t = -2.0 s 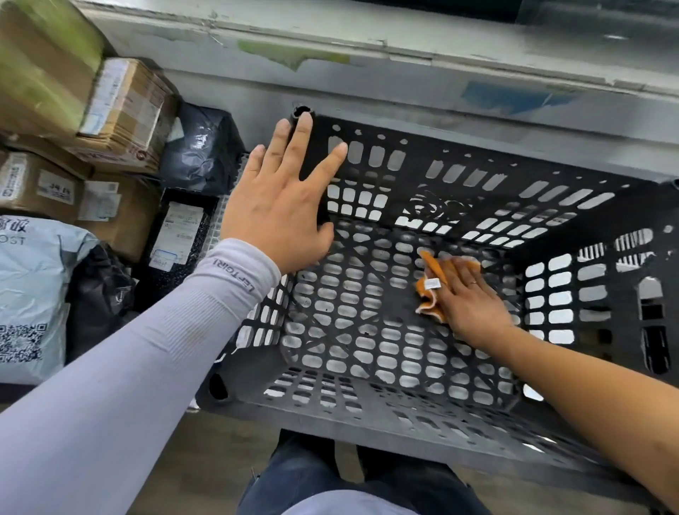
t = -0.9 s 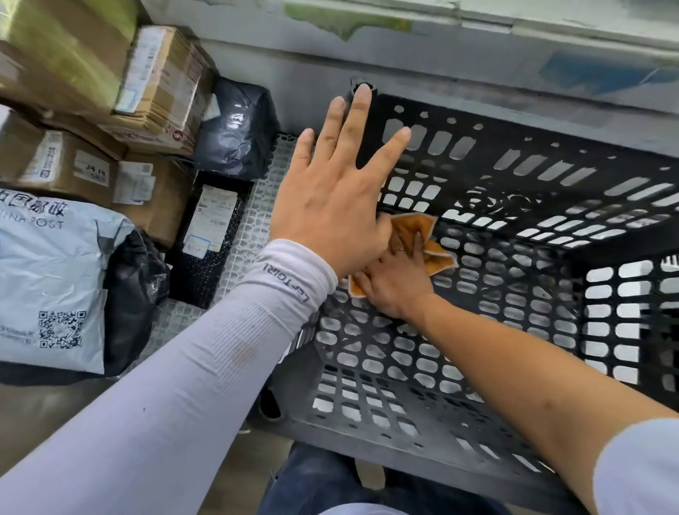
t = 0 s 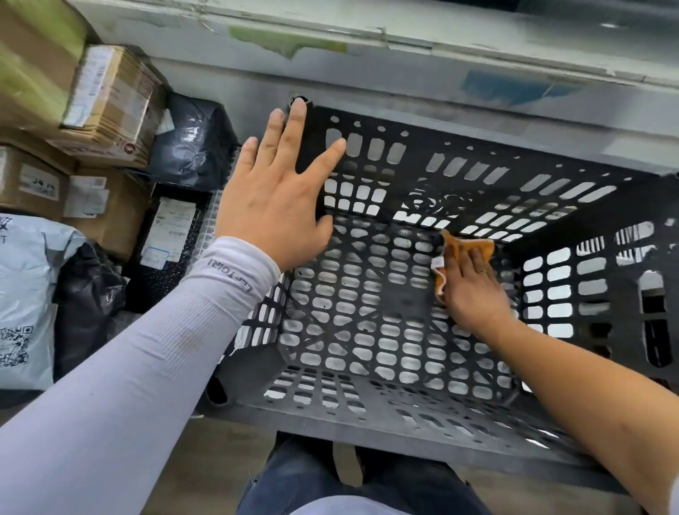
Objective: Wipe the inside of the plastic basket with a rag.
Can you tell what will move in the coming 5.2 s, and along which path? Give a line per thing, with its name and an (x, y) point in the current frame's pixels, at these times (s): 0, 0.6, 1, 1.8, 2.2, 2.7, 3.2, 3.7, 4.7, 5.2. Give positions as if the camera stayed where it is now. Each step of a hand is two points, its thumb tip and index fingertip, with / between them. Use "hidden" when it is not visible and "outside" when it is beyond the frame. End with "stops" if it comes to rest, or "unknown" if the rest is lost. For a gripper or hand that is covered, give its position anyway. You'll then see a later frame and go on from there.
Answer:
orange rag with white trim: (459, 261) (415, 248) (365, 258) (456, 257) (452, 253) (360, 235) (361, 230) (398, 248) (401, 249) (323, 274)
right hand: (444, 278)/(453, 242) (375, 254)/(385, 234) (311, 275)/(310, 251) (455, 285)/(455, 248) (440, 279)/(449, 249) (318, 268)/(319, 233) (324, 262)/(331, 228) (395, 271)/(395, 236) (382, 278)/(391, 240) (304, 300)/(300, 270)

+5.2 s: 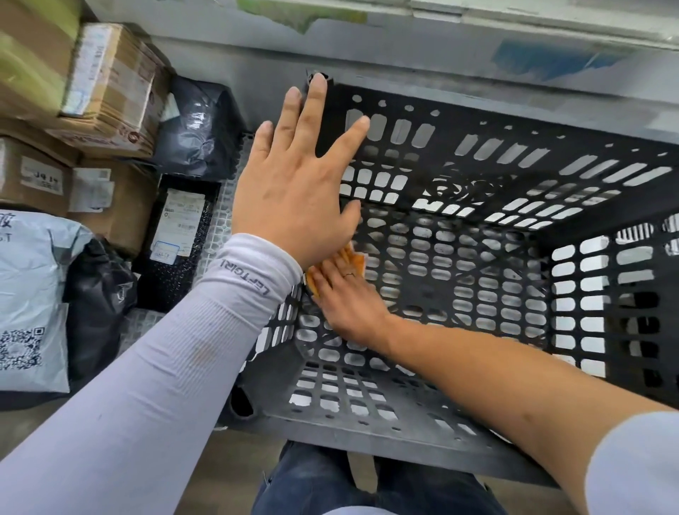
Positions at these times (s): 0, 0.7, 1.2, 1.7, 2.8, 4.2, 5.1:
orange rag with white trim: (339, 265) (453, 245) (374, 237) (364, 221) (330, 141) (322, 150) (326, 189)
left hand: (359, 198)/(364, 106) (358, 197)/(363, 107) (362, 189)/(360, 105) (343, 198)/(357, 86) (344, 185)/(307, 72) (276, 273)/(269, 176) (274, 260)/(266, 175)
right hand: (320, 294)/(315, 262) (461, 283)/(449, 251) (363, 261)/(361, 226) (334, 248)/(345, 218) (323, 117)/(317, 136) (319, 114)/(294, 147) (329, 157)/(290, 183)

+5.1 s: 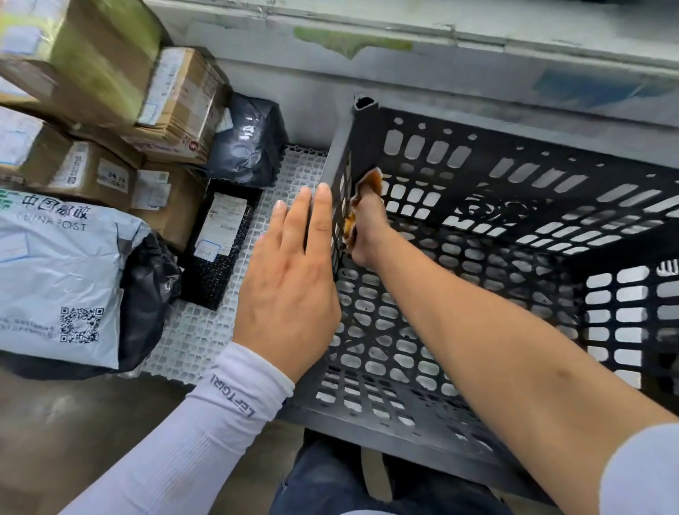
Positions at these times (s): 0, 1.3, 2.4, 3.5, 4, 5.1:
orange rag with white trim: (361, 202) (364, 183) (358, 202) (358, 182) (359, 207) (357, 183)
left hand: (312, 264)/(312, 187) (340, 272)/(345, 203) (368, 356)/(344, 264) (364, 348)/(327, 255) (370, 352)/(331, 258) (367, 329)/(302, 246)
right hand: (366, 172)/(327, 194) (360, 166)/(349, 184) (361, 160)/(341, 183) (357, 138)/(330, 165) (348, 189)/(328, 203) (339, 164)/(328, 176)

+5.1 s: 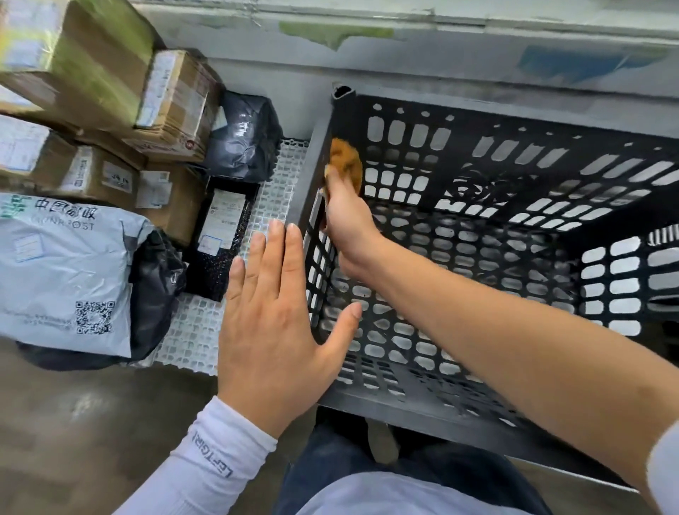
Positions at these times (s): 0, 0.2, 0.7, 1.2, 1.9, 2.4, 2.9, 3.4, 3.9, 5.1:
orange rag with white trim: (344, 170) (345, 169) (343, 187) (329, 209) (345, 188) (340, 201) (333, 198) (344, 223) (332, 252) (325, 254)
left hand: (353, 305)/(289, 231) (355, 306)/(291, 231) (360, 308)/(293, 230) (379, 324)/(293, 229) (352, 293)/(294, 228) (349, 291)/(294, 227) (342, 288)/(292, 227) (327, 284)/(296, 228) (320, 286)/(297, 227) (264, 256)/(295, 229)
right hand: (324, 152)/(317, 165) (334, 161)/(329, 180) (344, 183)/(330, 194) (324, 203)/(305, 213) (332, 197)/(328, 215) (332, 210)/(312, 221) (314, 216)/(318, 205) (328, 240)/(322, 247) (328, 241)/(304, 259) (310, 266)/(294, 280)

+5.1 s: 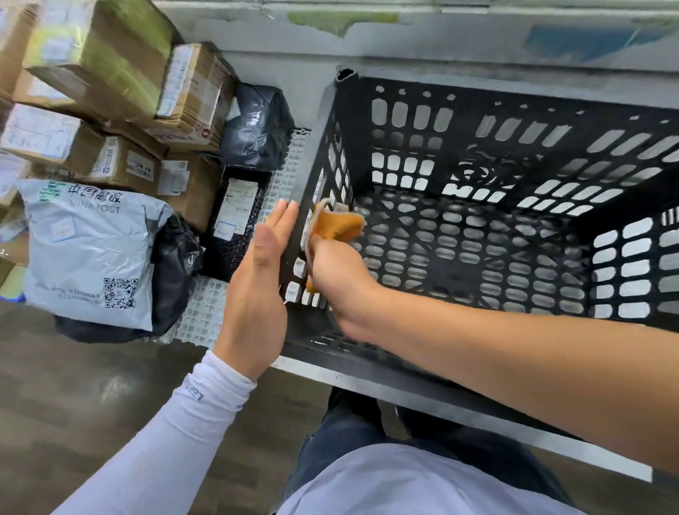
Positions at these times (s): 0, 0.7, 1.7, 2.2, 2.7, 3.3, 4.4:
orange rag with white trim: (329, 234) (319, 267) hidden hidden (325, 304) (321, 311) (337, 318)
left hand: (266, 223)/(298, 206) (382, 105)/(368, 50) (385, 114)/(370, 54) (384, 110)/(370, 56) (383, 109)/(369, 56) stops
right hand: (315, 246)/(300, 257) (304, 242)/(297, 276) unknown

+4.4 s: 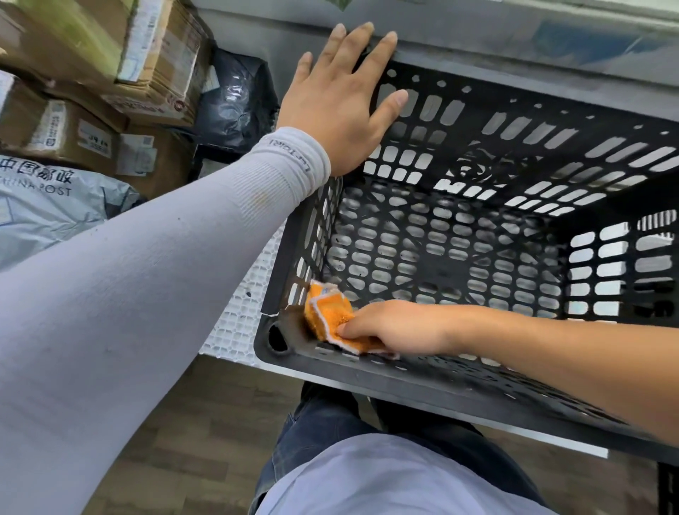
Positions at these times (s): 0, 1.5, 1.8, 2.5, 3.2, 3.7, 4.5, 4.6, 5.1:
orange rag with white trim: (337, 321) hidden (379, 340) (361, 330) (396, 344) (382, 329) (479, 364) (487, 363) (434, 349)
left hand: (398, 90)/(384, 31) (397, 93)/(382, 33) (396, 93)/(381, 32) (398, 90)/(383, 29) (396, 92)/(383, 32) (396, 92)/(382, 29) (539, 138)/(550, 61) (555, 142)/(567, 66) (553, 140)/(566, 63)

